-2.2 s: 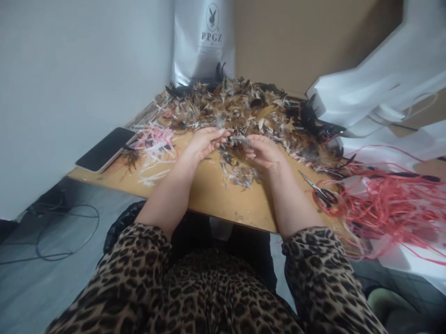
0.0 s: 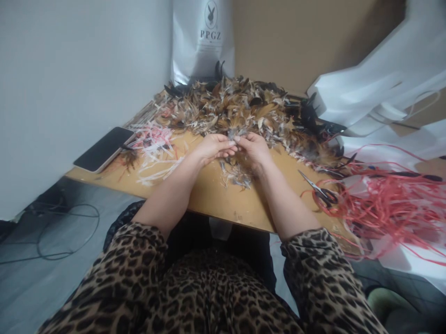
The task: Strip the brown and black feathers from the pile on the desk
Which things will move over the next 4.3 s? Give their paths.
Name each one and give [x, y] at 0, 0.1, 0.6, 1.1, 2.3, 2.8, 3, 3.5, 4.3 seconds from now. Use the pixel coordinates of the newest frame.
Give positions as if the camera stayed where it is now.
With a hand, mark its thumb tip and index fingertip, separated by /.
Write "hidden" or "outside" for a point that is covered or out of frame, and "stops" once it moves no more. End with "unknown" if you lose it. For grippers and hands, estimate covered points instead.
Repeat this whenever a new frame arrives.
small bunch of feathers: [233, 136] [231, 133] [214, 118] [219, 122] [222, 124] [229, 130] [233, 132] stops
dark brown feather: hidden hidden [225, 157] [235, 151] [239, 140] [236, 133] hidden hidden hidden
left hand: [236, 143]/[235, 145] [233, 137]/[231, 140] [218, 123]/[218, 125] [223, 127]/[222, 128] [226, 129]/[224, 133] [234, 134]/[232, 137] [235, 138]/[234, 140] [236, 144]/[236, 145] [240, 142]/[238, 145]
right hand: [233, 135]/[239, 141] [237, 134]/[239, 137] [228, 158]/[228, 158] [240, 149]/[242, 148] [245, 140]/[245, 140] [236, 134]/[241, 142] stops

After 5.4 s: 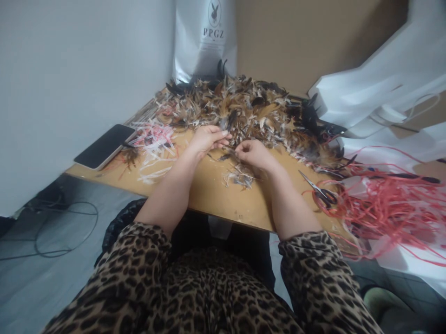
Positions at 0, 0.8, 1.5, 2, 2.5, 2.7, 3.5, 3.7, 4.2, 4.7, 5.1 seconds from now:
small bunch of feathers: [224, 126] [228, 135] [222, 120] [230, 130] [232, 128] [229, 127] [235, 136] [238, 135] [237, 131] stops
black and gray feather: [231, 150] [239, 144] [243, 139] [242, 139] [239, 143] [243, 136] [243, 132] hidden hidden hidden hidden
left hand: [230, 132]/[227, 136] [233, 143]/[230, 145] [226, 128]/[224, 131] [233, 138]/[231, 139] [233, 136]/[233, 137] [232, 136]/[232, 137] [237, 145]/[236, 146] [237, 145]/[237, 146] [236, 142]/[238, 143] stops
right hand: [238, 156]/[236, 157] [242, 147]/[244, 144] [245, 142]/[244, 136] [243, 142]/[242, 138] [238, 136]/[239, 136] [241, 136]/[244, 138] [239, 138]/[245, 141] [248, 132]/[251, 133] [256, 123]/[252, 129] [243, 135]/[242, 134] [243, 134]/[245, 138]

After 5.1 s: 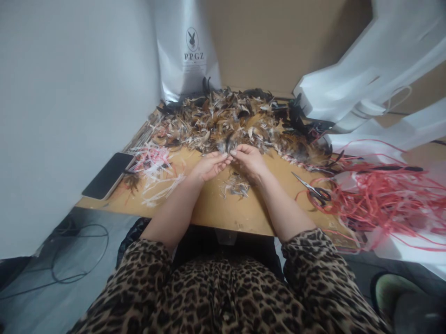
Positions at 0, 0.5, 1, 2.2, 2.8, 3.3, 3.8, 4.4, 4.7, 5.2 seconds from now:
small bunch of feathers: [225, 148] [226, 148] [228, 151] [222, 151] [225, 152] [224, 151] [207, 138] [213, 144] [218, 150] [216, 147]
small dark feather: hidden hidden hidden hidden hidden hidden [220, 170] [228, 154] [233, 150] [234, 146]
left hand: [227, 156]/[228, 155] [230, 157]/[231, 158] [233, 158]/[232, 159] [226, 156]/[226, 156] [230, 159]/[230, 160] [230, 158]/[230, 159] [211, 143]/[212, 145] [217, 148]/[217, 149] [221, 155]/[222, 155] [221, 153]/[221, 153]
right hand: [231, 152]/[234, 154] [229, 151]/[234, 154] [229, 152]/[235, 156] [223, 158]/[226, 155] [229, 151]/[232, 155] [227, 151]/[231, 155] [227, 164]/[224, 163] [234, 153]/[233, 156] [239, 146]/[238, 149] [238, 142]/[239, 144]

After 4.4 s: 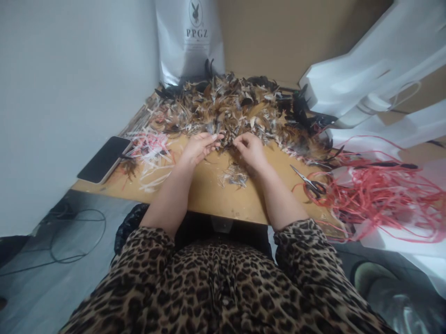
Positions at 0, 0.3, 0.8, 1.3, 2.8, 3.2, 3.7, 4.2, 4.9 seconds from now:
small bunch of feathers: [215, 131] [220, 138] [217, 134] [223, 135] [190, 117] [192, 119] [212, 131] stops
small dark feather: [229, 142] [235, 138] [236, 134] [230, 134] hidden hidden hidden hidden hidden
golden brown feather: hidden hidden hidden hidden hidden [214, 158] [228, 148] [230, 149] [229, 140]
left hand: [218, 136]/[218, 137] [222, 144]/[223, 144] [222, 141]/[222, 141] [227, 141]/[227, 142] [198, 122]/[197, 126] [198, 124]/[197, 127] [213, 138]/[212, 140] [213, 138]/[211, 140] [215, 136]/[216, 135]
right hand: [236, 142]/[234, 145] [241, 135]/[240, 138] [241, 130]/[241, 133] [231, 136]/[237, 144] [221, 150]/[222, 150] [217, 160]/[217, 163] [233, 151]/[234, 150] [234, 155]/[237, 153] [233, 142]/[233, 141]

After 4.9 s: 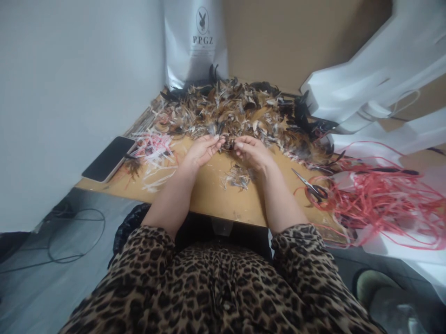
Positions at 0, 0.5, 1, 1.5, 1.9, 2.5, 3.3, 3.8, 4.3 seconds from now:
small bunch of feathers: [217, 131] [221, 134] [225, 138] [226, 138] [226, 139] [197, 120] [210, 128] [217, 134] [216, 131]
brown feather with gray down: hidden hidden hidden hidden hidden [223, 147] [228, 140] [234, 135] [243, 129]
left hand: [219, 138]/[220, 137] [225, 142]/[225, 142] [229, 145]/[228, 147] [231, 146]/[230, 148] [232, 148]/[231, 151] [204, 124]/[204, 126] [213, 133]/[213, 134] [220, 141]/[220, 141] [221, 138]/[221, 139]
right hand: [236, 145]/[236, 143] [233, 139]/[235, 142] [232, 140]/[235, 144] [230, 141]/[235, 145] [230, 141]/[233, 145] [225, 151]/[225, 152] [231, 142]/[231, 145] [238, 137]/[237, 137] [243, 131]/[241, 133]

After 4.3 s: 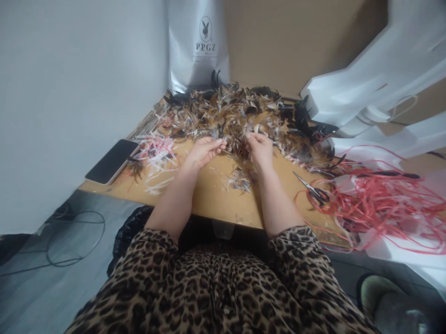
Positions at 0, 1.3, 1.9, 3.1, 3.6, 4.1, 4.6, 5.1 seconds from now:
small bunch of feathers: [218, 135] [224, 140] stops
brown feather with gray down: [245, 133] [233, 145] [230, 140] hidden hidden hidden hidden hidden
left hand: [223, 142]/[223, 142] [230, 145]/[228, 148] [227, 147]/[229, 147] [228, 147]/[229, 148] [229, 147]/[229, 148] [233, 149]/[231, 151] stops
right hand: [245, 135]/[243, 137] [231, 145]/[234, 146] [232, 141]/[232, 143] [230, 142]/[231, 143] [231, 140]/[234, 142] [233, 140]/[234, 142] [236, 137]/[237, 141] [230, 143]/[235, 149]

